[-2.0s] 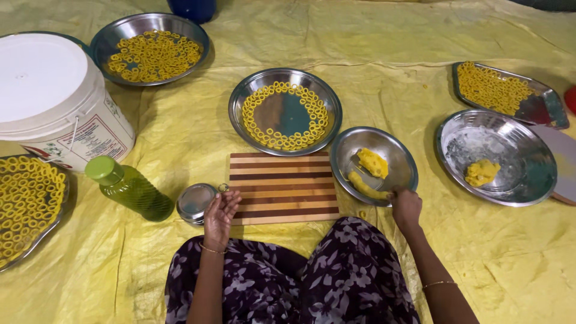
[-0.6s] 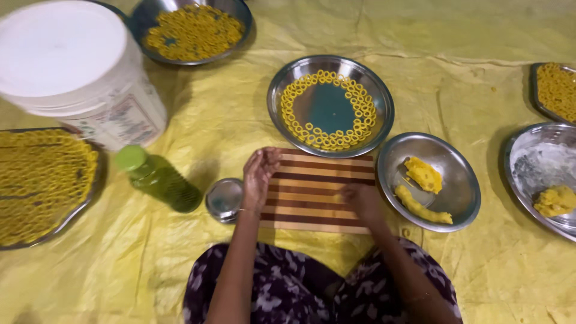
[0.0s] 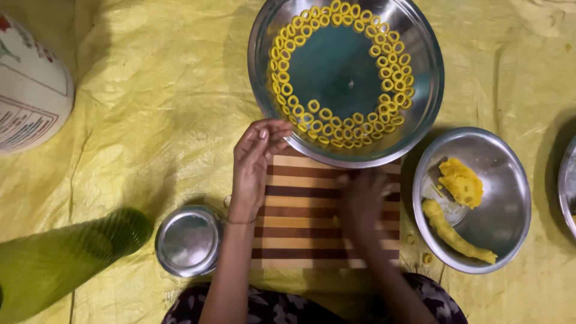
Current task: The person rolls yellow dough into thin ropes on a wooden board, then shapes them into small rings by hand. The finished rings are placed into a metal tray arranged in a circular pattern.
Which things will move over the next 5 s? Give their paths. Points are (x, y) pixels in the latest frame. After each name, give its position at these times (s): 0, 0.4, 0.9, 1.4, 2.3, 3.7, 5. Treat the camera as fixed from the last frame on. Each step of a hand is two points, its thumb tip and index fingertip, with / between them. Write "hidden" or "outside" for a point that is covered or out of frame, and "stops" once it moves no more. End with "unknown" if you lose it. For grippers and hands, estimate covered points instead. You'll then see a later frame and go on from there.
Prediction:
small yellow dough piece (rope / ring): (337, 221) hidden hidden hidden hidden hidden (352, 199)
left hand: (265, 130)/(281, 124) (264, 138)/(276, 127) (289, 153)/(292, 158) (284, 172)/(282, 172) (280, 172)/(280, 174) stops
right hand: (342, 182)/(362, 167) (342, 182)/(372, 159) (317, 199)/(339, 173) (304, 203)/(322, 176) (347, 175)/(378, 158) (311, 195)/(337, 170) (371, 171)/(400, 157)

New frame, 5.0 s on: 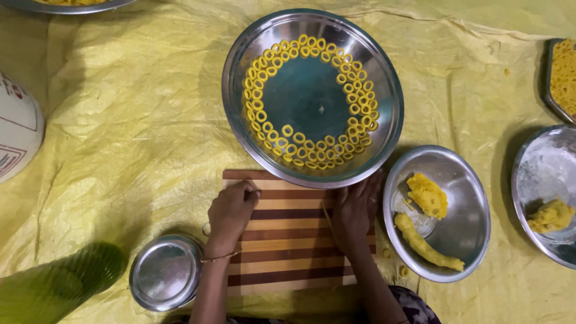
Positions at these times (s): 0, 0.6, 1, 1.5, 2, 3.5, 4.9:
small yellow dough piece (rope / ring): (326, 212) hidden hidden hidden hidden hidden (311, 220)
left hand: (259, 191)/(255, 195) (259, 191)/(258, 194) (260, 190)/(257, 192) (259, 189)/(256, 193) (258, 190)/(254, 192) (258, 191)/(255, 193) (273, 194)/(275, 199)
right hand: (341, 184)/(367, 169) (320, 187)/(347, 173) (307, 193)/(334, 176) (312, 191)/(342, 175) (313, 193)/(340, 177) (279, 219)/(302, 192) (316, 229)/(327, 224)

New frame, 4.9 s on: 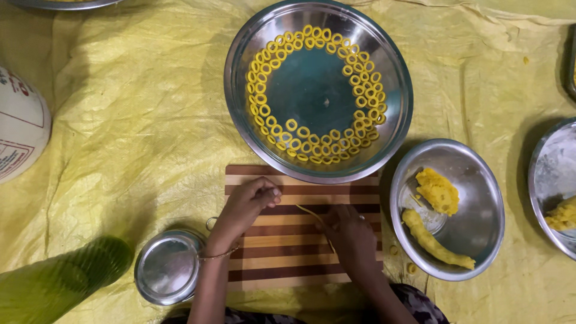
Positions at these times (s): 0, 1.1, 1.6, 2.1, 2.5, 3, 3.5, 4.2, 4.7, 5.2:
small yellow dough piece (rope / ring): (315, 217) (327, 199) (321, 196) (316, 199) (321, 196) (320, 201) (277, 168) (268, 193) outside outside
short thin yellow dough strand: hidden hidden hidden hidden hidden hidden (301, 226) (292, 234) stops
left hand: (276, 190)/(279, 195) (300, 211)/(300, 213) (302, 204)/(302, 204) (310, 199)/(308, 193) (315, 202)/(313, 194) (314, 209)/(311, 200) (271, 177)/(274, 172) (264, 183)/(274, 175) outside outside
right hand: (320, 226)/(332, 222) (335, 201)/(341, 178) (331, 205)/(336, 189) (325, 208)/(325, 199) (325, 207)/(329, 197) (323, 208)/(327, 199) (311, 225)/(302, 220) (310, 227)/(299, 221) outside outside

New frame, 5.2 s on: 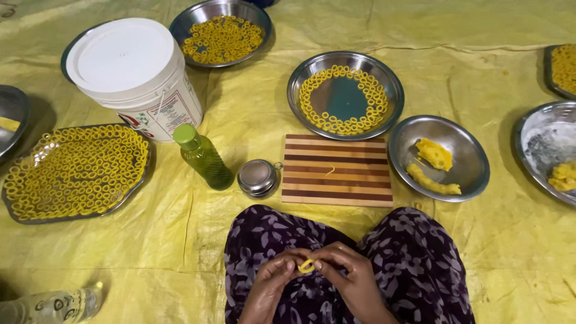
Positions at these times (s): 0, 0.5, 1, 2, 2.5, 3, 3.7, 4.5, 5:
small yellow dough piece (rope / ring): (307, 265) (308, 272) (310, 273) (316, 273) (314, 275) (309, 271) (312, 259) (370, 168) (332, 105)
left hand: (293, 258)/(305, 262) (291, 269)/(305, 268) (303, 271)/(309, 273) (307, 275)/(311, 273) (303, 273)/(310, 269) (303, 268)/(307, 265) (305, 267)/(309, 262) (301, 135)/(303, 135) (292, 118)/(295, 118)
right hand: (318, 262)/(312, 257) (316, 269)/(311, 260) (317, 270)/(312, 262) (323, 270)/(317, 262) (321, 271)/(315, 263) (316, 273)/(311, 263) (317, 259)/(312, 246) (378, 172)/(378, 168) (335, 107)/(333, 104)

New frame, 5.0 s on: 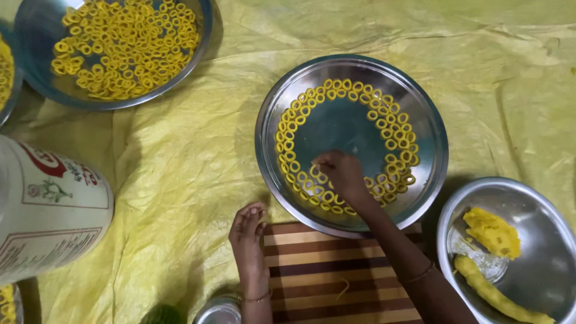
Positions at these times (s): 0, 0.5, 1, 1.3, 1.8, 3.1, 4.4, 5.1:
small yellow dough piece (rope / ring): (316, 169) hidden hidden hidden (335, 175) hidden hidden hidden
left hand: (253, 209)/(258, 205) (252, 209)/(258, 203) (254, 209)/(260, 204) (253, 208)/(259, 203) (253, 210)/(257, 204) outside/(275, 323) outside outside
right hand: (320, 167)/(316, 161) (325, 178)/(307, 162) (329, 176)/(314, 160) (326, 174)/(319, 156) (357, 199)/(351, 189) outside unknown

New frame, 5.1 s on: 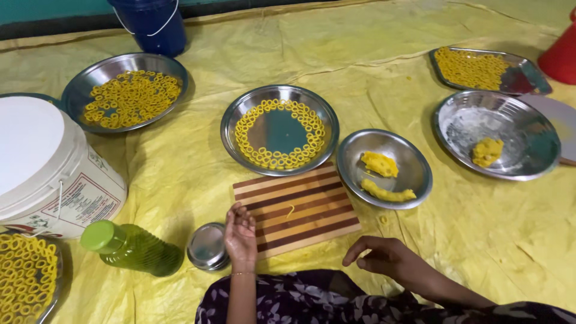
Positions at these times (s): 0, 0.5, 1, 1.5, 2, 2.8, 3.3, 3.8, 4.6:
left hand: (232, 211)/(238, 206) (220, 216)/(227, 208) (234, 222)/(239, 211) (250, 230)/(253, 223) (255, 225)/(257, 219) (256, 224)/(258, 218) (258, 221)/(260, 215) (295, 219)/(299, 206) (295, 217)/(292, 211)
right hand: (360, 264)/(350, 263) (422, 155)/(415, 149) (483, 116)/(481, 109) (405, 198)/(403, 189) (407, 190)/(402, 186) (412, 190)/(417, 190) (387, 178)/(385, 169) (366, 187)/(366, 186) (371, 187)/(371, 187)

